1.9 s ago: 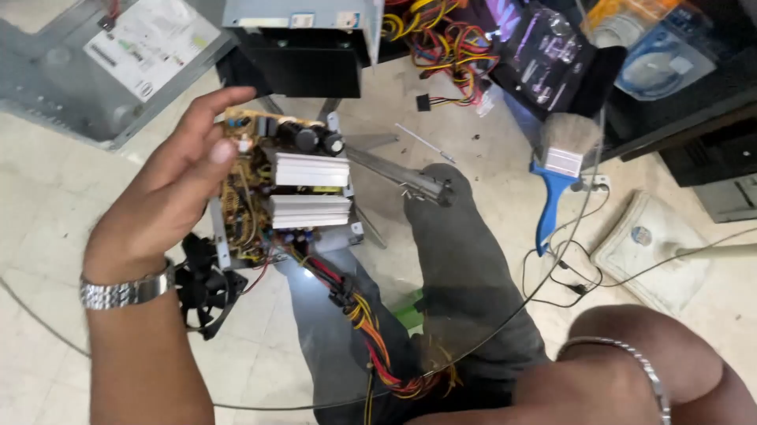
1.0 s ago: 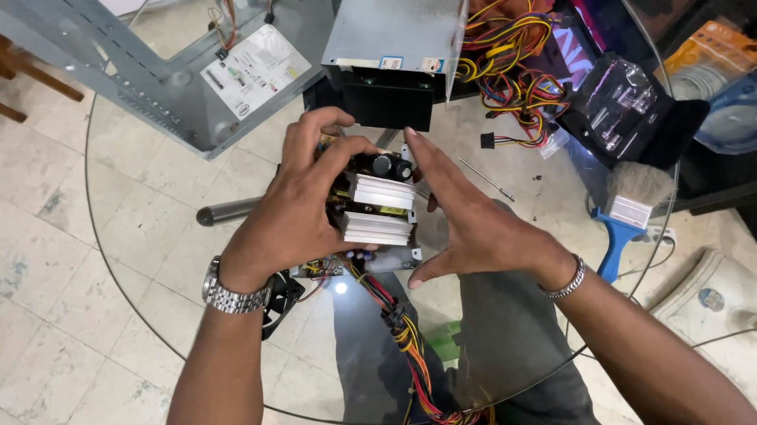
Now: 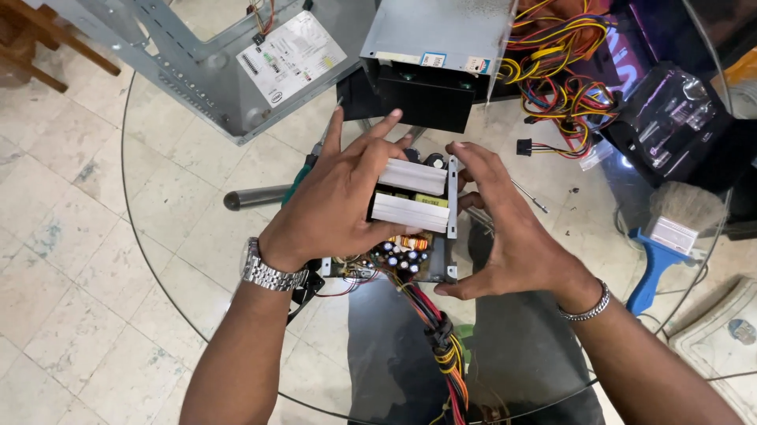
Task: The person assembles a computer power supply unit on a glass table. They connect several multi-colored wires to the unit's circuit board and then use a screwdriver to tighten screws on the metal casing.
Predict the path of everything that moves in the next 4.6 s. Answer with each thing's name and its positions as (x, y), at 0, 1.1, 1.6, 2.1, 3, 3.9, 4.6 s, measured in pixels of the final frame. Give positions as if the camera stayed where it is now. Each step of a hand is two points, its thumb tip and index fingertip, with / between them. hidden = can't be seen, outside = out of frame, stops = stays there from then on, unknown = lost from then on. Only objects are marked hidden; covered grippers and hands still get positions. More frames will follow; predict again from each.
multi-colored wire bundle with black grommet: (447, 349) (428, 357) (440, 361) (431, 355) (461, 342) (474, 339) (474, 339)
left hand: (423, 236)/(394, 171) (414, 218)/(394, 152) (415, 231)/(392, 145) (405, 233)/(381, 164) (411, 237)/(402, 166) (391, 267)/(382, 134) (337, 249)/(374, 159)
right hand: (437, 292)/(452, 149) (438, 283)/(489, 130) (437, 283)/(486, 129) (440, 284)/(458, 142) (446, 298)/(430, 174) (411, 225)/(405, 162) (414, 239)/(406, 173)

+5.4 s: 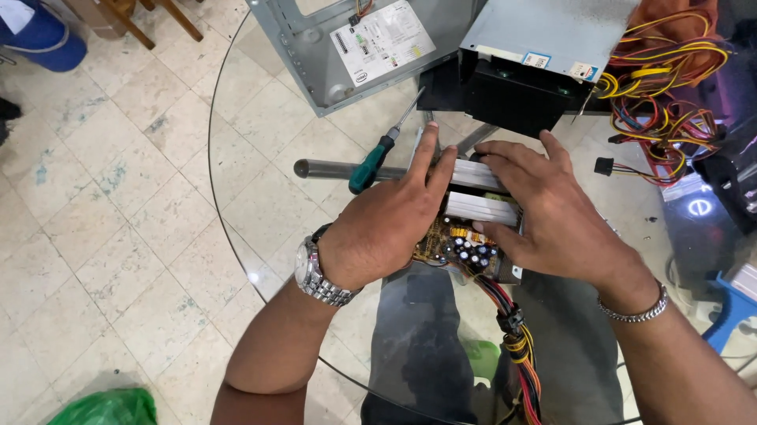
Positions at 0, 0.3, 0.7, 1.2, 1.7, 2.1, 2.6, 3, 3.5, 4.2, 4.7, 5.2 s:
circuit board with silver heatsinks: (465, 213) (465, 213) (469, 217) (474, 217) (476, 219) (476, 219) (476, 219) (476, 219) (474, 226) (474, 239) (474, 249) (477, 251)
open metal power supply casing: (455, 213) (456, 213) (459, 219) (462, 217) (462, 216) (464, 215) (464, 215) (464, 215) (465, 227) (458, 247) (458, 258) (461, 260)
black cooling fan: (372, 256) (372, 256) (372, 256) (372, 256) (372, 256) (372, 256) (372, 256) (372, 256) (372, 256) (383, 311) (374, 316) (374, 316)
left hand: (391, 214)/(453, 153) (394, 213)/(454, 151) (398, 214)/(456, 157) (401, 224)/(449, 172) (429, 256)/(456, 151) (452, 224)/(462, 133) (450, 114)/(452, 97) (478, 157)/(471, 111) (462, 158)/(450, 132) (459, 249)/(458, 166) (450, 248)/(509, 160) (440, 230)/(501, 176)
right hand: (485, 227)/(480, 162) (486, 229)/(487, 160) (491, 233)/(487, 163) (479, 240)/(491, 164) (556, 151)/(539, 127) (568, 154)/(544, 134) (552, 158)/(552, 122) (535, 170)/(544, 128) (530, 245)/(502, 153) (520, 235)/(497, 180) (541, 306)/(522, 203) (531, 312)/(517, 219)

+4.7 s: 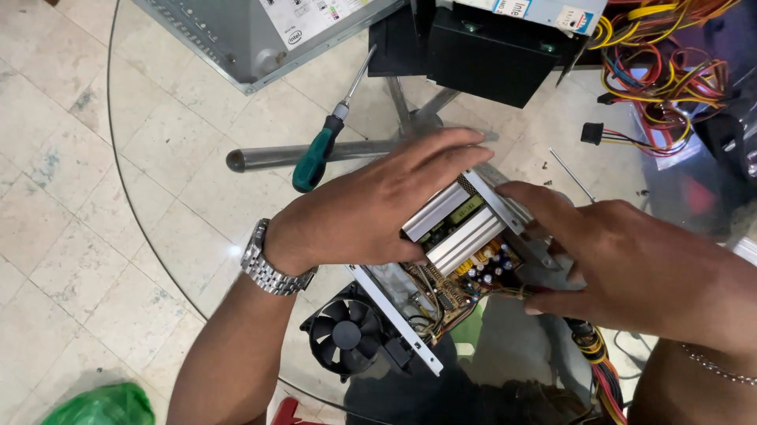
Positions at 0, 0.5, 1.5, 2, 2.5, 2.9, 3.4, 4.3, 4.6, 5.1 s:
circuit board with silver heatsinks: (452, 248) (455, 248) (453, 250) (452, 252) (453, 252) (453, 249) (449, 248) (444, 259) (446, 271) (429, 284)
open metal power supply casing: (434, 260) (438, 260) (438, 261) (437, 263) (437, 262) (436, 258) (433, 260) (430, 271) (429, 273) (420, 281)
multi-colored wire bundle with black grommet: (588, 340) (588, 340) (588, 340) (588, 340) (588, 340) (588, 340) (588, 340) (592, 350) (580, 376) (531, 394)
black cooling fan: (347, 334) (347, 334) (347, 334) (347, 334) (347, 334) (347, 334) (347, 334) (347, 334) (330, 340) (315, 347)
left hand: (424, 256)/(489, 151) (410, 234)/(479, 168) (379, 206)/(480, 153) (383, 204)/(479, 155) (379, 209)/(480, 155) (379, 217)/(481, 154) (425, 262)/(493, 178) (451, 307)/(506, 202) (458, 323)/(518, 242) (463, 328)/(515, 279)
right hand: (529, 310)/(505, 190) (518, 316)/(500, 208) (466, 290)/(487, 171) (470, 292)/(485, 178) (462, 291)/(497, 188) (455, 301)/(490, 184) (526, 307)/(541, 277) (589, 352)/(586, 327) (590, 365)/(581, 333) (571, 386)/(561, 335)

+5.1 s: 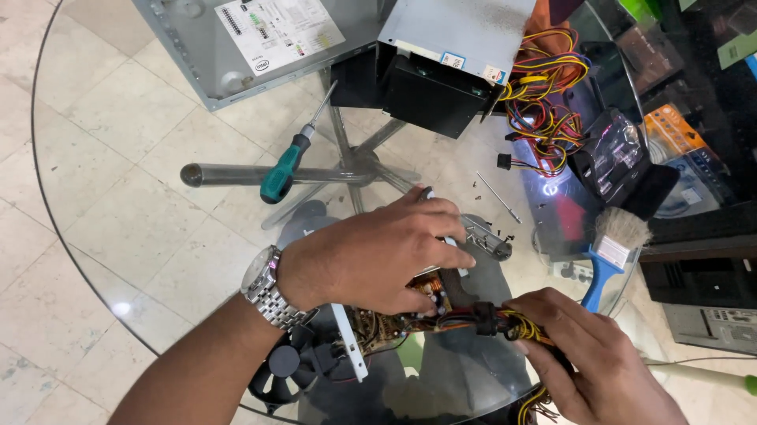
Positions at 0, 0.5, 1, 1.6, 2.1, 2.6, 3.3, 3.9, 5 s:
circuit board with silver heatsinks: (396, 283) (396, 286) (396, 280) (401, 276) (417, 269) (407, 254) (411, 253) (417, 253) (416, 259)
open metal power supply casing: (388, 281) (388, 285) (391, 279) (394, 275) (410, 269) (398, 267) (400, 268) (409, 267) (407, 274)
multi-colored wire bundle with black grommet: (511, 322) (489, 287) (494, 266) (519, 253) (558, 246) (582, 255) (590, 266) (615, 267) (588, 286)
black cooling fan: (284, 361) (301, 358) stops
left hand: (433, 314)/(471, 265) (432, 337)/(469, 267) (448, 329)/(463, 260) (458, 319)/(468, 262) (471, 293)/(467, 262) (470, 296)/(470, 294) (459, 314)/(465, 285) (463, 316)/(479, 284) (473, 317)/(473, 305)
right hand: (522, 344)/(509, 306) (500, 309)/(487, 281) (500, 288)/(487, 268) (497, 281)/(486, 263) (507, 292)/(482, 278) (501, 297)/(495, 269) (500, 301)/(502, 274) (506, 297)/(497, 277) (487, 316)/(480, 290)

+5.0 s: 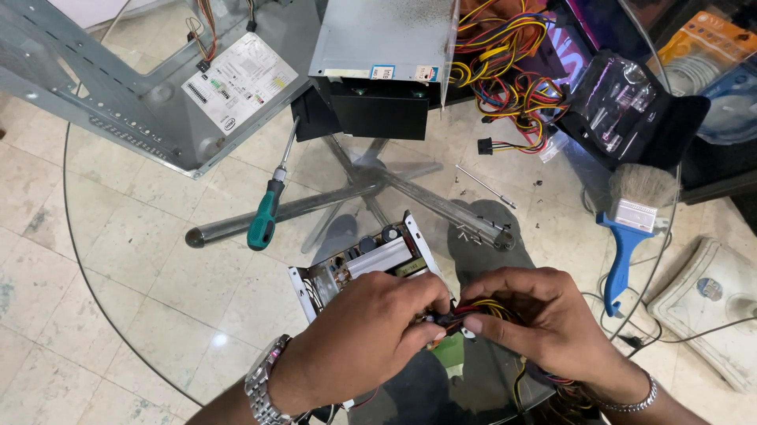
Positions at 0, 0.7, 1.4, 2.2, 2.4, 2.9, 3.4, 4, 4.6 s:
circuit board with silver heatsinks: (383, 281) (392, 289) (387, 291) (384, 289) (385, 287) (393, 285) (397, 288) (404, 289) (404, 290)
open metal power supply casing: (376, 297) (389, 303) (384, 309) (378, 301) (378, 300) (385, 297) (389, 298) stops
multi-colored wire bundle with black grommet: (480, 311) (497, 307) (488, 315) (486, 314) (484, 309) (496, 314) (501, 315) (507, 317) (507, 325)
left hand: (445, 331)/(443, 319) (454, 327)/(452, 317) (450, 323)/(449, 314) (448, 332)/(445, 316) (449, 325)/(440, 324) (469, 334)/(469, 309) (472, 337)/(470, 307) (478, 337)/(474, 310) (480, 349)/(478, 322)
right hand: (468, 324)/(460, 297) (489, 314)/(483, 290) (482, 332)/(475, 299) (459, 329)/(486, 334) (463, 337)/(478, 334) (465, 347)/(482, 346) (468, 350)/(482, 345) (468, 361)/(484, 352) (461, 366)/(475, 356)

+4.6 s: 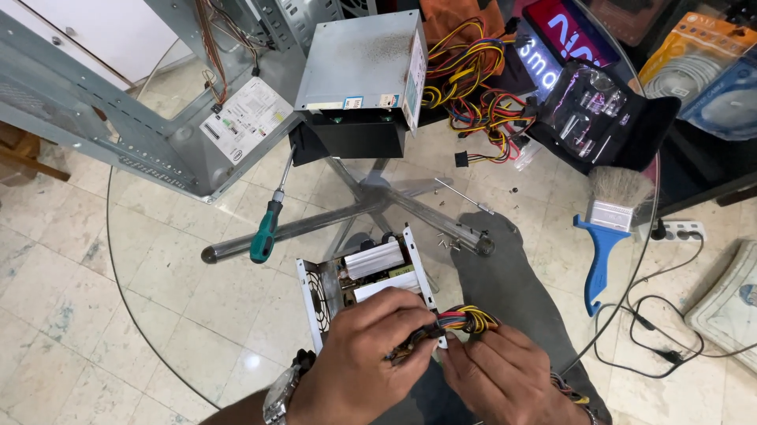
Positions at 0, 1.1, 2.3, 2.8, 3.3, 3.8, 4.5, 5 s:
circuit board with silver heatsinks: (376, 289) (386, 293) (388, 290) (389, 294) (393, 298) (388, 294) (385, 292) (381, 304)
multi-colored wire bundle with black grommet: (471, 319) (478, 326) (484, 331) (486, 339) (486, 340) (469, 333) (469, 339) (466, 344)
left hand: (438, 338)/(435, 314) (436, 345)/(450, 310) (423, 334)/(436, 314) (432, 358)/(440, 314) (460, 352)/(443, 315) (456, 356)/(433, 311) (449, 366)/(434, 319) (447, 368)/(431, 317)
right hand: (435, 361)/(447, 350) (436, 359)/(447, 344) (442, 278)/(419, 269) (444, 276)/(420, 264) (447, 285)/(421, 280) (451, 347)/(434, 307) (455, 350)/(443, 308) (443, 347)/(440, 318)

